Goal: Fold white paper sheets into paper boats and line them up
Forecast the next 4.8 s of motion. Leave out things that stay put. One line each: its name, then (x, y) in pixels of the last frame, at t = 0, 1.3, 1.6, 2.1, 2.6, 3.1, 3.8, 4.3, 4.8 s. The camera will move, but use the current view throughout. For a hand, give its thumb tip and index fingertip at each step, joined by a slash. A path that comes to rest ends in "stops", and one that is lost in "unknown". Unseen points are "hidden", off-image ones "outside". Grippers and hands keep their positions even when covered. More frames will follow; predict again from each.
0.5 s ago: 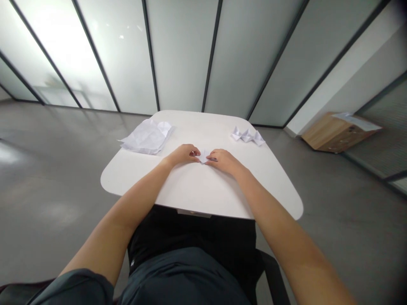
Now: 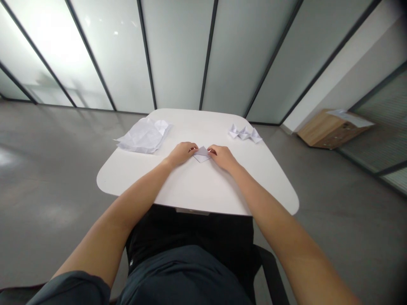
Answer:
white folded paper boat: (202, 154) (202, 157) (202, 155) (202, 156) (202, 156) (205, 155) (202, 157) (203, 154) (204, 146)

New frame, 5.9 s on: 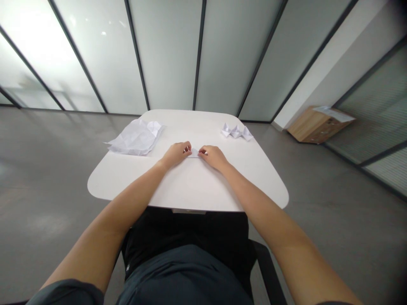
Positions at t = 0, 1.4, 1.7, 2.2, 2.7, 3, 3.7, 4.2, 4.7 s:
left hand: (191, 153)/(190, 151) (187, 156)/(192, 152) (186, 156)/(192, 152) (192, 158)/(193, 153) (192, 153)/(196, 147) (191, 152)/(195, 148) (197, 152)/(193, 143) (197, 154)/(195, 147) (197, 157)/(194, 151)
right hand: (199, 155)/(198, 154) (200, 156)/(196, 154) (200, 157)/(196, 155) (199, 158)/(197, 153) (200, 151)/(200, 144) (200, 152)/(195, 148) (197, 150)/(196, 144) (196, 151)/(198, 148) (196, 149)/(197, 150)

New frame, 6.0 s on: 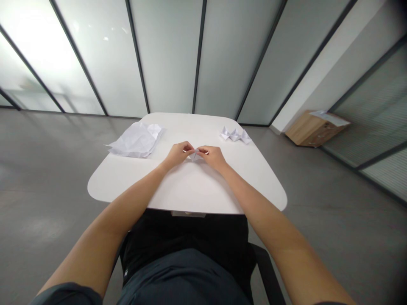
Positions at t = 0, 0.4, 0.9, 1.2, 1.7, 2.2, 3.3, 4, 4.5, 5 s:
white folded paper boat: (195, 155) (195, 151) (196, 148) (195, 148) (196, 150) (196, 152) (195, 153) (215, 139) (216, 133) (219, 133)
left hand: (195, 151)/(192, 151) (190, 145)/(187, 146) (191, 145)/(188, 143) (193, 149)/(184, 143) (195, 152)/(188, 147) (191, 154)/(189, 148) (171, 148)/(175, 148) (173, 150)/(178, 150) (174, 150)/(179, 150) (175, 153)/(182, 152)
right hand: (197, 153)/(195, 152) (200, 149)/(200, 148) (203, 147)/(204, 147) (202, 148)/(205, 148) (198, 153)/(201, 149) (199, 154)/(202, 151) (207, 156)/(204, 151) (221, 142)/(218, 143) (221, 138)/(221, 136) unknown

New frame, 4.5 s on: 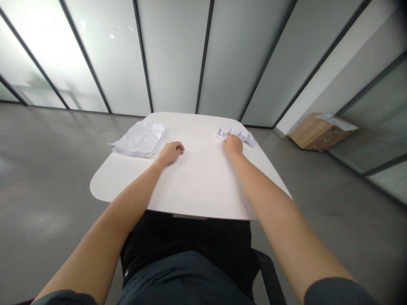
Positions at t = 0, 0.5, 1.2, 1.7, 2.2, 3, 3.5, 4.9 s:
creased white paper sheet: (141, 139) (141, 139) (143, 136) (147, 133) (181, 142) (197, 155) stops
left hand: (178, 151)/(183, 151) (180, 154)/(187, 153) (158, 149)/(156, 139) (154, 139)/(156, 136) (192, 155)/(192, 155) (190, 162)/(193, 150) (183, 164)/(184, 148) (182, 156)/(180, 154)

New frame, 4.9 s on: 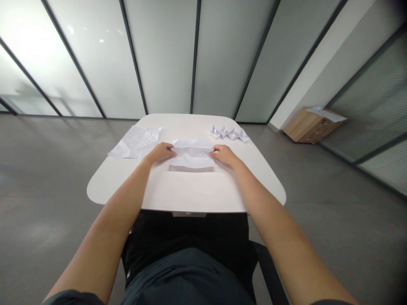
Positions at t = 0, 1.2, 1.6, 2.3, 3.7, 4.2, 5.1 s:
left hand: (176, 155)/(174, 153) (178, 144)/(174, 139) (178, 153)/(181, 150) (191, 164)/(187, 155) (185, 158)/(176, 144) (183, 158)/(177, 147) (180, 153)/(180, 142)
right hand: (210, 154)/(211, 154) (212, 145)/(214, 143) (210, 153)/(210, 143) (198, 163)/(198, 154) unknown

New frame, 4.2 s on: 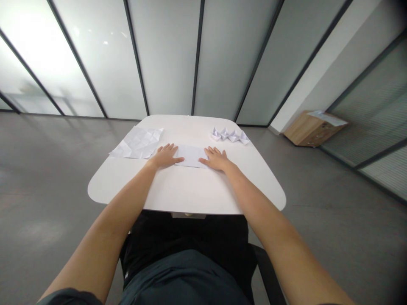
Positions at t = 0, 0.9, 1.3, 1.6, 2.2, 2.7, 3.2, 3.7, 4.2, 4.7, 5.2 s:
creased white paper sheet: (191, 156) (190, 156) (192, 159) (191, 160) (191, 161) (191, 161) (196, 158) (193, 161) (193, 164) (196, 162) (196, 159)
left hand: (183, 159)/(178, 148) (180, 154)/(181, 144) (187, 159)/(189, 156) (187, 154)/(185, 157) (187, 160)/(188, 158) (187, 159)/(188, 157) (185, 159)/(186, 158) (187, 155)/(185, 155) (189, 160)/(190, 158) (187, 159)/(189, 156) (187, 157)/(188, 154)
right hand: (199, 159)/(204, 149) (198, 160)/(195, 152) (197, 160)/(195, 154) (196, 162)/(194, 155) (196, 158)/(192, 154) (193, 158)/(193, 150) (201, 155)/(202, 148) (197, 159)/(197, 150) (192, 161)/(196, 150) (202, 156)/(209, 149) (205, 154)/(206, 148)

